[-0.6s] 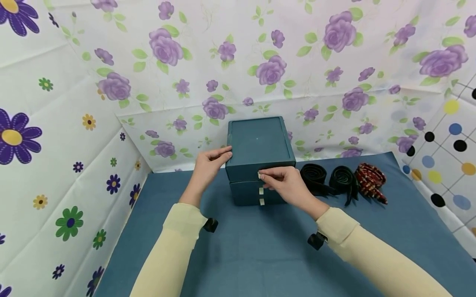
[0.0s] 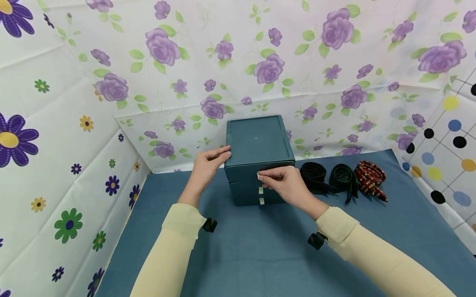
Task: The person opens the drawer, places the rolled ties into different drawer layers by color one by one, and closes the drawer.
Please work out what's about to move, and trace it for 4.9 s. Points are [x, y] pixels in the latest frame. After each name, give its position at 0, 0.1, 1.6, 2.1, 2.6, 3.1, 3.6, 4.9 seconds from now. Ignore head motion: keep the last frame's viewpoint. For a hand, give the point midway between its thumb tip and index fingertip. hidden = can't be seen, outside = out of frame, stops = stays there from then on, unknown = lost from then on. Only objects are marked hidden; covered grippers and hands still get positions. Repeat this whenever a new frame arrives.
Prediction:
teal top drawer with cream pull tab: [260, 172] [260, 174] [260, 186] [261, 192] [262, 196] stops
right hand: [256, 176] [256, 177] [258, 191] [258, 196] [259, 201] [260, 203] [281, 180] [302, 171]

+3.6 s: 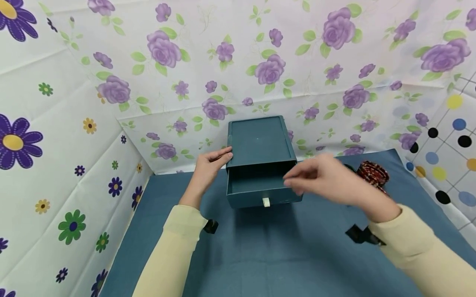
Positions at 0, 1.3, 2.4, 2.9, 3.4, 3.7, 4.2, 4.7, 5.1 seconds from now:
rolled black tie: hidden [311, 175] [312, 176] [313, 172] [320, 149] [316, 133] [279, 139] [261, 158] [259, 166]
right hand: [282, 181] [304, 172] [307, 175] [308, 170] [316, 146] [312, 130] [277, 138] [257, 158] [256, 166]

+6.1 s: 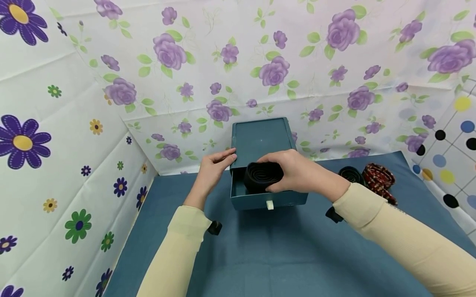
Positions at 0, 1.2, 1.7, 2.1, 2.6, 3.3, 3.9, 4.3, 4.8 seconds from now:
right hand: [258, 176] [261, 182] [262, 181] [263, 179] [272, 177] [270, 203] [266, 203] [266, 202] [266, 199]

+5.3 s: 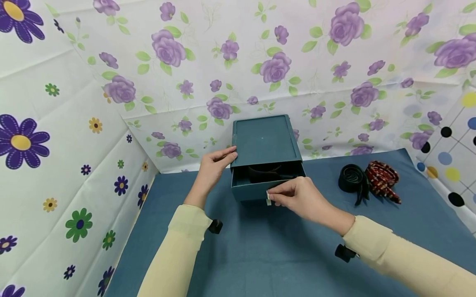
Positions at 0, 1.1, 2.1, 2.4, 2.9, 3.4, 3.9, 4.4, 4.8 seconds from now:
teal top drawer with cream pull tab: [268, 191] [267, 182] [265, 173] stops
right hand: [266, 195] [264, 186] [264, 177] [263, 176] [263, 175] [269, 182] [264, 188] stops

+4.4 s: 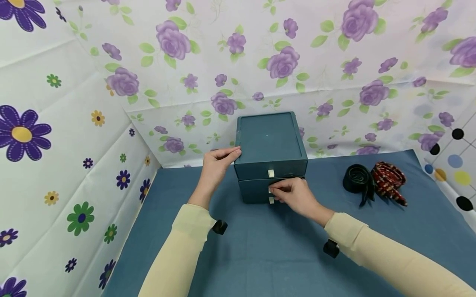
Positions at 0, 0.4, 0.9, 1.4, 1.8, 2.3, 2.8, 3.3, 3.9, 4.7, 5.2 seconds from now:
teal middle drawer with cream pull tab: [270, 186] [270, 187] [271, 190] [272, 193] [272, 195] [272, 196] [272, 199] [272, 201] [273, 204] stops
right hand: [266, 189] [267, 190] [267, 192] [267, 195] [268, 197] [268, 199] [268, 202] [268, 205] [269, 208] [286, 210] [320, 164]

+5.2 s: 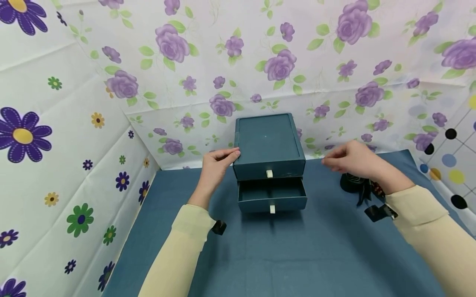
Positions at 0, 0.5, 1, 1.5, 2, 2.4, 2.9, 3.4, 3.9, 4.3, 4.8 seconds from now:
rolled dark green tie: [353, 182] [353, 182] [350, 178] [348, 175] [345, 172] [342, 172] [342, 173] [341, 169] [340, 151] [331, 138] [316, 139]
right hand: [317, 164] [350, 171] [347, 175] [340, 177] [341, 173] [337, 173] [336, 172] [335, 169] [336, 151] [329, 140] [316, 145]

